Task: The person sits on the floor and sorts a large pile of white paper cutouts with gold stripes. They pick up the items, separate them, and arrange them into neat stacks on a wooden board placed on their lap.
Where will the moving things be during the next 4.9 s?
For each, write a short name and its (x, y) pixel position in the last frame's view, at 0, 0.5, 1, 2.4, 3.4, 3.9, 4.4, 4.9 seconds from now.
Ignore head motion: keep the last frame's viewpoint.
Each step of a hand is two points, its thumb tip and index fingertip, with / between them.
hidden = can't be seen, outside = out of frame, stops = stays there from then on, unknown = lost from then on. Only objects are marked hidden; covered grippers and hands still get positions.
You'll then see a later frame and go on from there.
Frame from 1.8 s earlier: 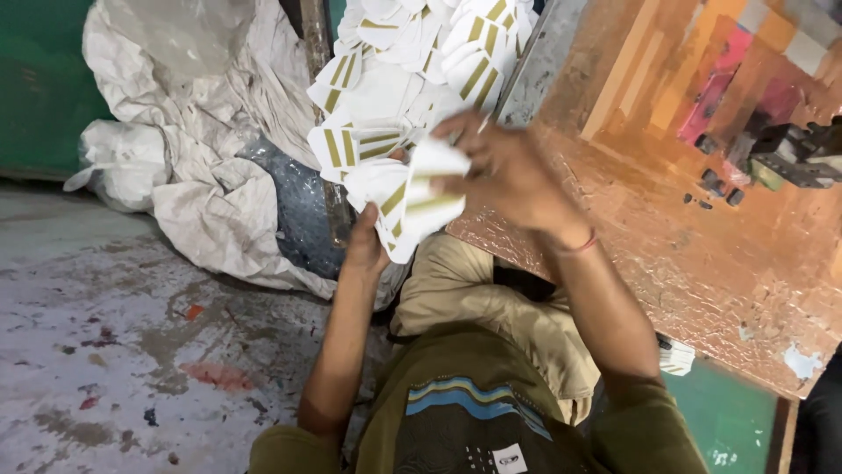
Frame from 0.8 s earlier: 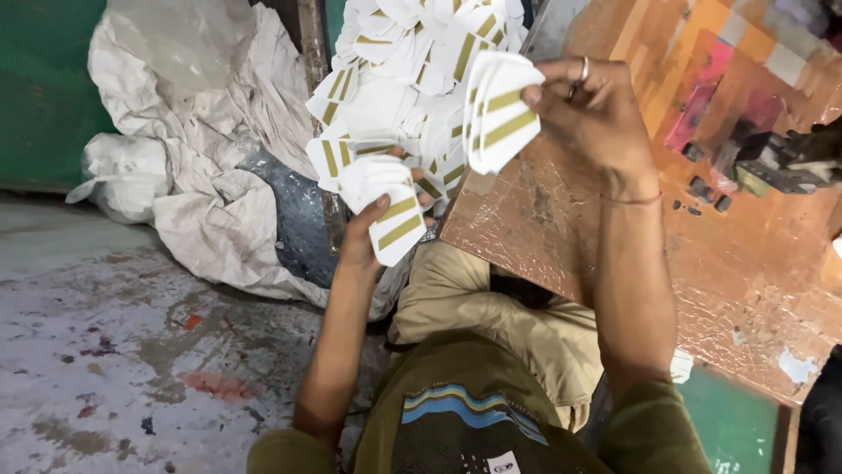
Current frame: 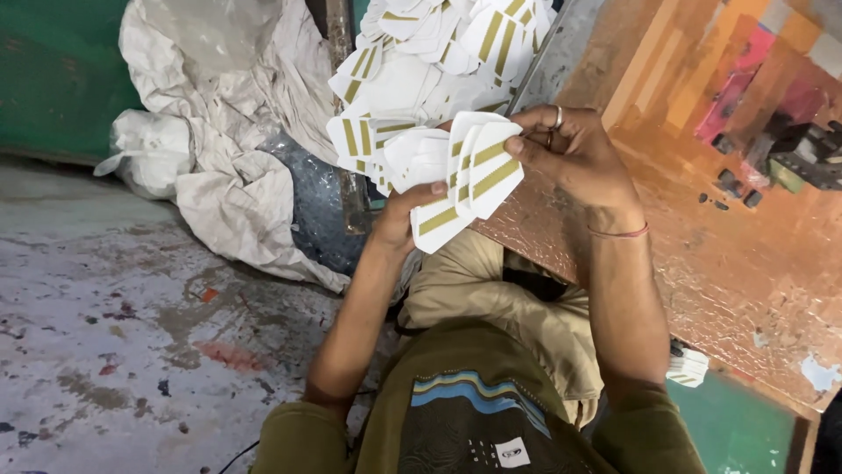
thick stack of gold-striped white cutouts: (424, 188) (435, 192) (389, 200) (412, 180) (413, 182) (408, 175) (405, 194) (406, 194)
small bunch of gold-striped white cutouts: (485, 163) (458, 195) hidden hidden hidden hidden hidden hidden
few gold-striped white cutouts: hidden hidden hidden (514, 32) (524, 4) hidden hidden hidden
left hand: (439, 190)/(455, 172) (449, 201)/(458, 133) (377, 183)/(400, 143) (416, 171)/(421, 120) (417, 169)/(422, 123) (397, 180)/(421, 113) (380, 177)/(420, 142) (397, 185)/(418, 144)
right hand: (512, 151)/(506, 137) (478, 179)/(475, 166) (493, 51)/(503, 12) (504, 43)/(523, 3) (511, 7)/outside (505, 24)/outside (505, 75)/(518, 43) (494, 75)/(510, 43)

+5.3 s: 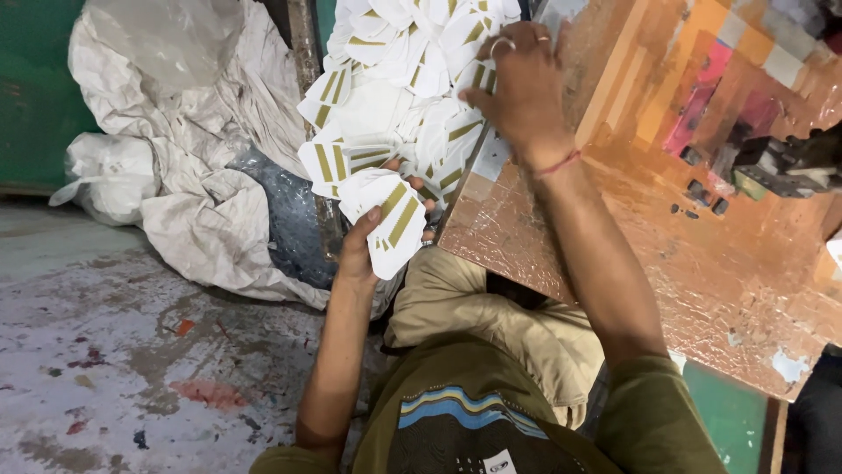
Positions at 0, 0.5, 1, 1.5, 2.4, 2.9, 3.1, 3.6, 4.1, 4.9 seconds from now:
thick stack of gold-striped white cutouts: (387, 219) (387, 218) (412, 180) (406, 193) (409, 190) (405, 195) (417, 197) (406, 218) (410, 219) (406, 208)
few gold-striped white cutouts: (482, 79) (488, 64) (482, 138) hidden hidden hidden hidden hidden hidden hidden
small bunch of gold-striped white cutouts: hidden hidden (481, 60) (481, 60) (471, 47) (525, 53) (517, 141) hidden hidden hidden
small bunch of gold-striped white cutouts: hidden hidden hidden hidden hidden hidden (496, 38) (496, 38) (485, 44) (535, 45)
left hand: (377, 210)/(397, 161) (376, 207)/(397, 161) (389, 153)/(422, 128) (410, 188)/(420, 135) (409, 195)/(418, 131) (412, 194)/(414, 135) (423, 201)/(428, 135) (397, 224)/(414, 151) (412, 224)/(415, 152) (413, 215)/(411, 141)
right hand: (462, 92)/(478, 60) (466, 73)/(488, 61) (476, 105)/(482, 109) (467, 90)/(501, 25) (463, 75)/(486, 26) (538, 46)/(538, 45) (531, 142)/(526, 131) (490, 49)/(495, 7) (490, 36)/(501, 25) (530, 47)/(532, 36)

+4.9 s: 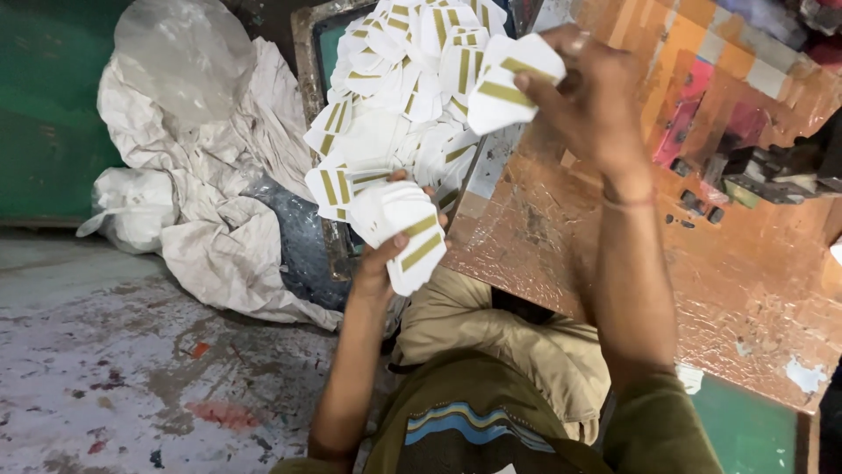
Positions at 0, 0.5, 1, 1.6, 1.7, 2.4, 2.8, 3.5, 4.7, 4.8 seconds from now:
thick stack of gold-striped white cutouts: (404, 234) (414, 243) (406, 246) (436, 220) (451, 219) (494, 216) (452, 225) (466, 240) (409, 266) (411, 266)
small bunch of gold-striped white cutouts: (464, 71) (464, 71) (482, 58) (554, 147) (567, 157) (545, 166) (515, 206) (527, 230) hidden hidden
curled bunch of gold-striped white cutouts: hidden hidden hidden hidden hidden hidden hidden hidden (450, 30) (465, 18)
left hand: (409, 241)/(408, 170) (403, 256)/(417, 179) (401, 256)/(413, 181) (421, 218)/(426, 152) (435, 216)/(439, 150) (466, 208)/(461, 148) (419, 216)/(415, 156) (464, 249)/(451, 174) (402, 283)/(397, 213) (403, 281)/(399, 211)
right hand: (513, 81)/(515, 71) (471, 75)/(480, 6) (483, 50)/(487, 34) (569, 103)/(562, 69) (574, 114)/(570, 82) (573, 141)/(572, 126) (515, 189)/(504, 165) (522, 207)/(520, 183) (460, 74)/(456, 25) (472, 65)/(464, 11)

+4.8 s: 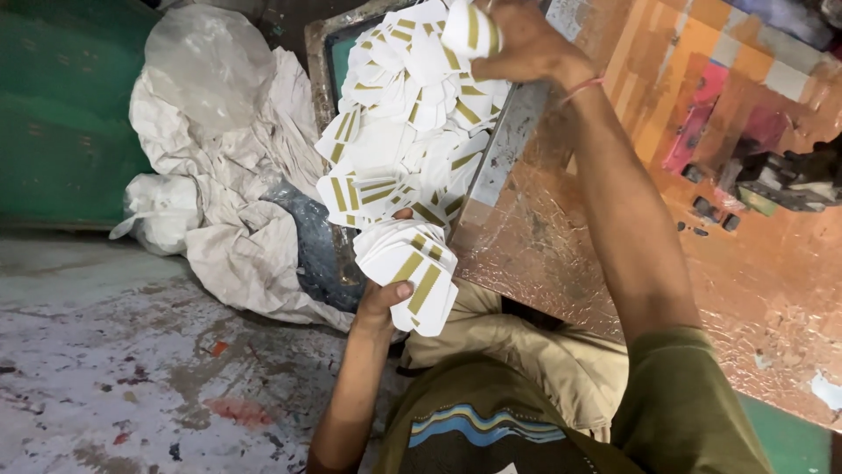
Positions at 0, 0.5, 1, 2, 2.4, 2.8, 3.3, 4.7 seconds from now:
thick stack of gold-striped white cutouts: (410, 271) (468, 224) (564, 224) (622, 55) (631, 51) stops
curled bunch of gold-striped white cutouts: (471, 29) (536, 176) hidden hidden hidden hidden hidden hidden
bunch of gold-striped white cutouts: (450, 44) (450, 44) (450, 44) (450, 44) (450, 44) (435, 47) (549, 71) (604, 103)
bunch of gold-striped white cutouts: hidden hidden hidden hidden (399, 47) (386, 58) (402, 47) (523, 75)
left hand: (407, 285)/(406, 218) (489, 241)/(466, 169) (574, 236)/(566, 156) (400, 14)/outside (427, 63)/(397, 18) (415, 81)/(394, 36) (400, 64)/(397, 29) (510, 59)/(517, 28)
right hand: (478, 74)/(471, 22) (509, 222)/(514, 143) (588, 226)/(573, 183) (587, 83)/outside (531, 43)/outside (431, 66)/(437, 16) (567, 72)/(565, 73) (646, 92)/(632, 121)

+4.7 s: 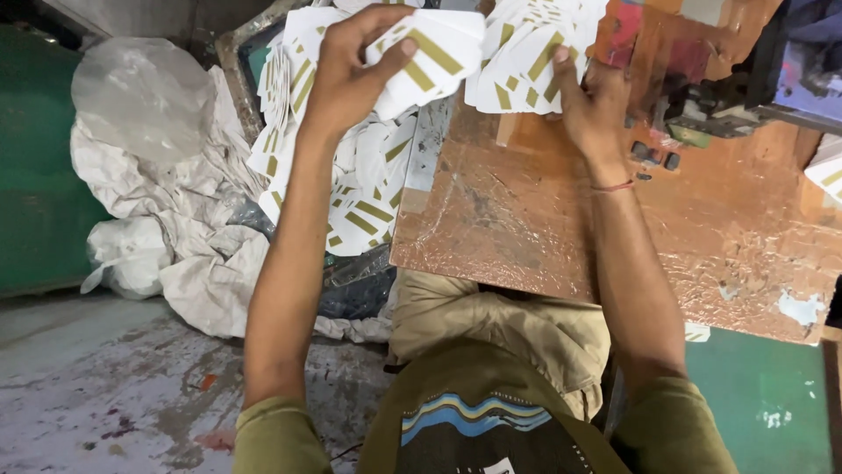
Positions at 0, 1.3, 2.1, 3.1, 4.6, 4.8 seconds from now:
bunch of gold-striped white cutouts: (424, 59) (503, 94) stops
fanned bunch of gold-striped white cutouts: hidden hidden (331, 10) outside (385, 171) (381, 175)
single gold-striped white cutout: hidden hidden hidden hidden (411, 173) (460, 140)
left hand: (412, 45)/(412, 13) (407, 58)/outside (276, 95)/(262, 83) (258, 73)/(241, 53) (345, 142)/(380, 129) (338, 143)/(376, 128)
right hand: (563, 54)/(559, 85) (570, 81)/(581, 74) (331, 46)/outside outside (438, 188)/(450, 151) (486, 166)/(488, 152)

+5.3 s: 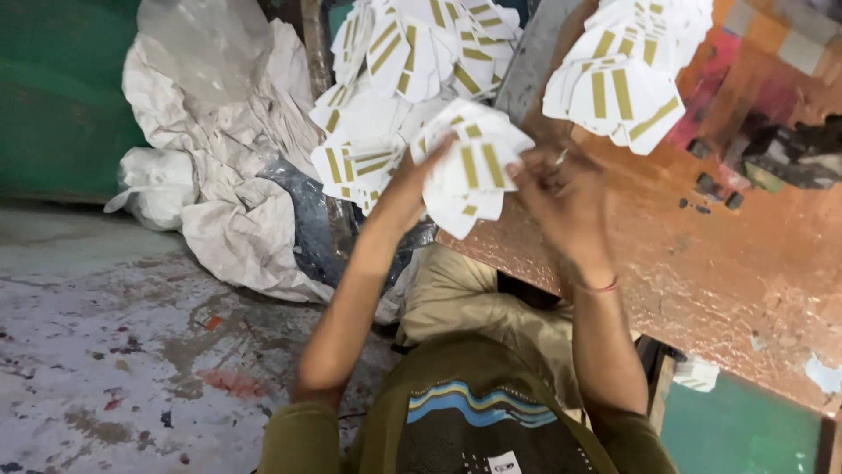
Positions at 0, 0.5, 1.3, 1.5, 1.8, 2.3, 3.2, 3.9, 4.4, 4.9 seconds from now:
fanned bunch of gold-striped white cutouts: (467, 165) (341, 212) (399, 189) stops
loose bunch of gold-striped white cutouts: (353, 39) (353, 39) (353, 39) (347, 35) (349, 34) (306, 6) (566, 179) (572, 178) (611, 187) (614, 188)
left hand: (455, 144)/(453, 127) (337, 205)/(338, 194) (358, 89)/(318, 22) (361, 80)/(355, 24) (359, 73)/(351, 28) (299, 22)/outside (531, 161)/(515, 99) (559, 134)/(558, 112) (560, 227)/(574, 137) (569, 207)/(571, 169)
right hand: (513, 163)/(514, 160) (482, 164)/(484, 142) (457, 168)/(461, 140) (461, 171)/(464, 147) (459, 167)/(460, 147) (467, 164)/(467, 146) (615, 173)/(588, 155) (578, 178)/(591, 150) (651, 180)/(655, 173) (663, 181)/(657, 172)

